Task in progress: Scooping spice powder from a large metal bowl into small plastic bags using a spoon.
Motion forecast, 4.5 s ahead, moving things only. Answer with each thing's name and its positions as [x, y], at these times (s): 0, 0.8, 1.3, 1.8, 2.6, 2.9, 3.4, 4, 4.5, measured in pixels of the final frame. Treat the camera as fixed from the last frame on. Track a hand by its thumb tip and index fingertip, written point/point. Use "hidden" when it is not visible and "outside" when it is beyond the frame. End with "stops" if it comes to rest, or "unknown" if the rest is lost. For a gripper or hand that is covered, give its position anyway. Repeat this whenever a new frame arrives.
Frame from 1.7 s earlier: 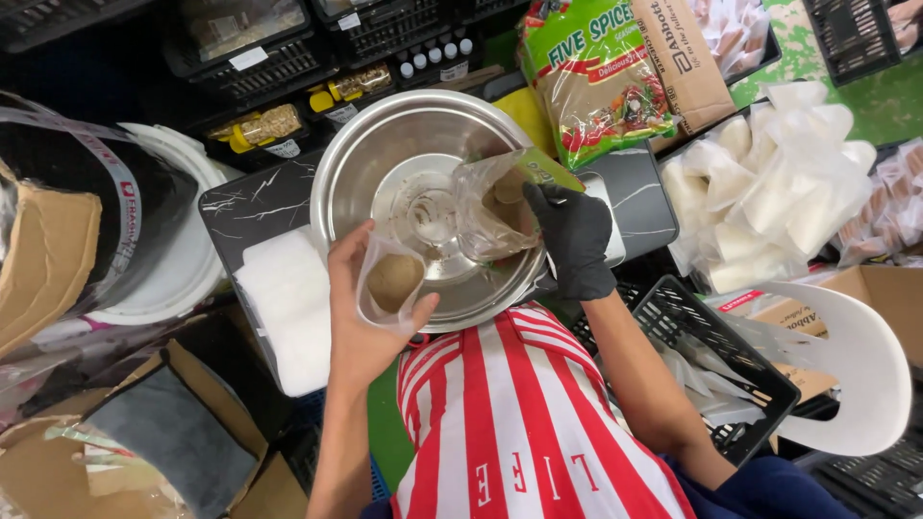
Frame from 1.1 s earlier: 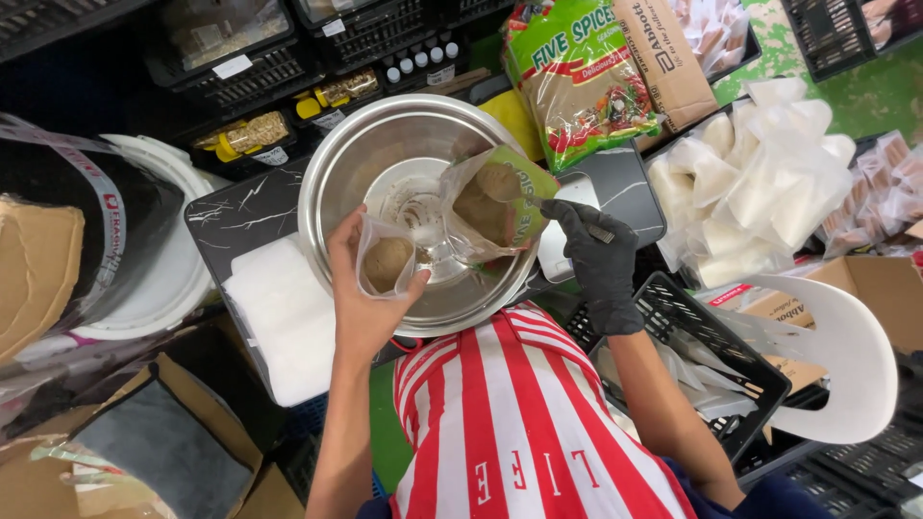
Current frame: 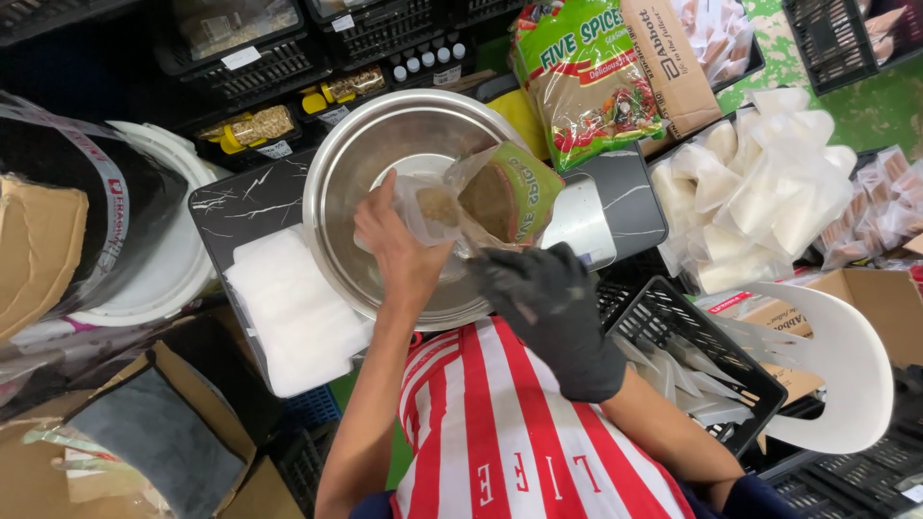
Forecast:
small clear plastic pouch: [427, 211] [408, 204] [406, 210] [440, 227] [626, 218] [628, 218] stops
metal spoon: [470, 235] [511, 218] [516, 221] [628, 181] [727, 242] [693, 229] [721, 243] stops
left hand: [454, 220]/[391, 173] [440, 190]/[360, 183] [429, 193]/[356, 187] [476, 219]/[376, 173] [636, 251]/[608, 172] [615, 279]/[595, 187] [575, 272]/[578, 208] [650, 278]/[616, 163] [631, 249]/[634, 177]
right hand: [483, 278]/[481, 274] [521, 256]/[530, 242] [528, 258]/[528, 242] [646, 199]/[663, 201] [778, 260]/[743, 239] [746, 256]/[715, 237] [739, 237]/[732, 239] [778, 255]/[749, 242] [773, 256]/[746, 251]

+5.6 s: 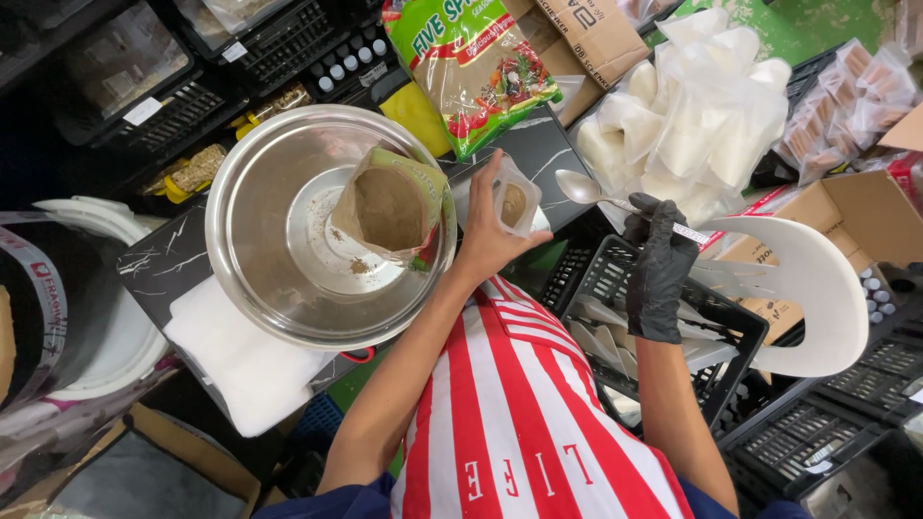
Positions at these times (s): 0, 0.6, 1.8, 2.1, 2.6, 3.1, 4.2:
small clear plastic pouch: [515, 200] [508, 205] [480, 279] [358, 354] [255, 407] [219, 446] [291, 388]
metal spoon: [614, 203] [602, 182] [516, 165] [408, 212] [370, 246] stops
left hand: [551, 235]/[498, 150] [463, 305]/[448, 268] [505, 311]/[461, 204] [391, 386]/[322, 257] [270, 455]/[235, 294] [220, 507]/[215, 330] [299, 423]/[286, 380]
right hand: [670, 195]/[639, 192] [653, 172]/[624, 171] [561, 153]/[539, 148] [421, 205]/[413, 186] [311, 412]/[236, 368] [285, 427]/[213, 411] [308, 375]/[315, 374]

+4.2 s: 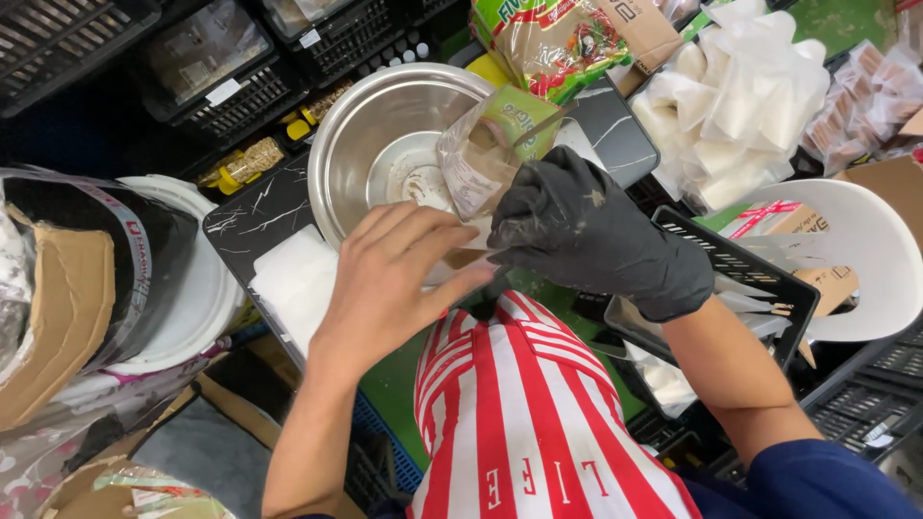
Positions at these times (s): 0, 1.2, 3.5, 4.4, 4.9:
small clear plastic pouch: [473, 251] [400, 223] hidden hidden hidden
small clear plastic pouch: hidden hidden [308, 269] [483, 269] [411, 261]
left hand: [493, 271]/[474, 239] [355, 217]/[352, 226] [329, 317]/[293, 305] [474, 292]/[467, 297] [480, 304]/[458, 324]
right hand: [489, 239]/[494, 239] [416, 194]/[446, 171] [698, 232]/[693, 241] [488, 268]/[481, 234] [453, 311]/[456, 271]

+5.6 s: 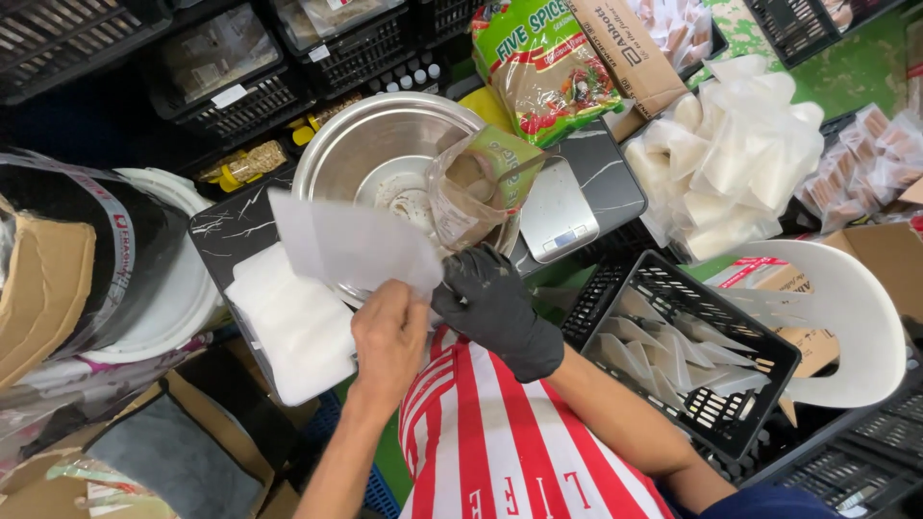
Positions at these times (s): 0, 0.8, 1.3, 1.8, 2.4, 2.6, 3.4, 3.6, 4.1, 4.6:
small clear plastic pouch: [356, 245] [372, 227] [406, 250] [418, 261] [404, 388] [399, 368] [446, 260] [450, 254] [449, 256] [414, 255]
metal spoon: [513, 170] [513, 170] [513, 170] [513, 170] [513, 170] [513, 170] [478, 171] [479, 170] [492, 178] [512, 170]
left hand: [418, 297]/[415, 327] [438, 283]/[442, 240] [328, 249]/[309, 230] [336, 264]/[336, 269] [432, 365]/[465, 300] [453, 379]/[474, 306] [397, 223]/[419, 222] [403, 221]/[426, 220] [403, 224]/[426, 224] [391, 229]/[378, 216]
right hand: [437, 288]/[448, 282] [448, 233]/[448, 239] [484, 241]/[476, 248] [477, 238]/[472, 249] [428, 349]/[426, 341] [445, 338]/[452, 338] [480, 173]/[480, 165] [478, 174]/[482, 168] [505, 150]/[499, 168] [561, 142]/[543, 156]

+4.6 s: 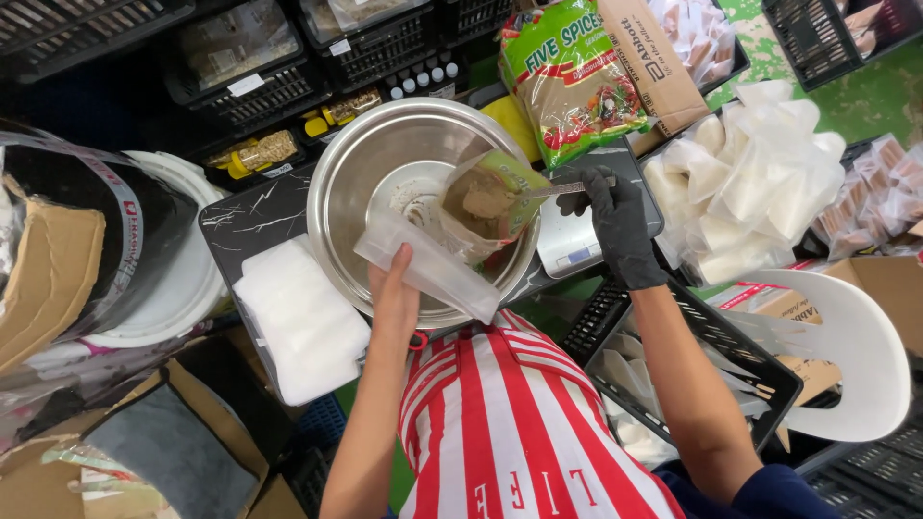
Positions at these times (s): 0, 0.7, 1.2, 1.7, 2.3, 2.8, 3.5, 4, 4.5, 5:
small clear plastic pouch: [428, 268] [421, 233] [430, 228] [445, 223] [440, 240] [431, 257] [431, 277] [424, 255] [402, 232] [430, 223]
metal spoon: [537, 193] [537, 189] [546, 187] [470, 237] [488, 206] [497, 191] [512, 202] [534, 194] [539, 197] [521, 200]
left hand: [408, 242]/[394, 226] [451, 272]/[412, 192] [446, 274]/[427, 190] [474, 265]/[438, 181] [463, 271]/[422, 200] [462, 267]/[405, 232] [467, 278]/[406, 249] [458, 274]/[403, 220] [432, 265]/[387, 195] [447, 268]/[423, 186]
right hand: [587, 167]/[568, 179] [606, 165]/[580, 174] [619, 138]/[590, 161] [491, 250]/[486, 238] [494, 198]/[496, 194] [496, 186]/[507, 187] [534, 172]/[531, 191] [591, 166]/[570, 175] [606, 171]/[585, 175] [588, 156]/[561, 173]

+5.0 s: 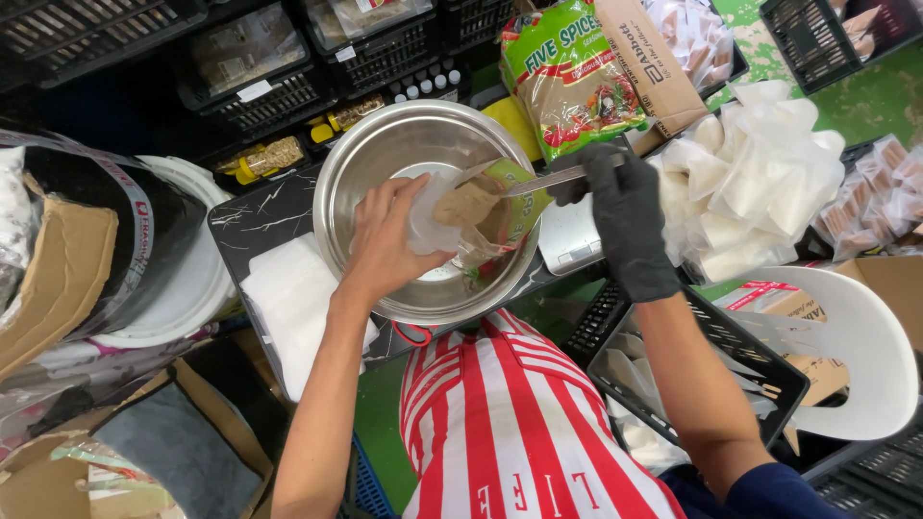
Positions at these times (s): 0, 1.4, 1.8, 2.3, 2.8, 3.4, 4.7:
small clear plastic pouch: [434, 216] [403, 212] [403, 212] [403, 212] [407, 209] [417, 220] [434, 222]
metal spoon: [522, 189] [511, 194] [511, 215] [530, 196] [543, 191] [533, 194] [481, 209]
left hand: [451, 259]/[427, 179] [442, 243]/[447, 247] [442, 241]/[452, 244] [445, 242]/[448, 248] [451, 240]/[360, 172] [453, 250]/[401, 171] [451, 262]/[420, 184]
right hand: [587, 144]/[561, 161] [501, 206]/[504, 203] [516, 198]/[514, 209] [562, 164]/[548, 177] [572, 165]/[557, 177] [566, 165]/[550, 176] [515, 182]/[495, 201]

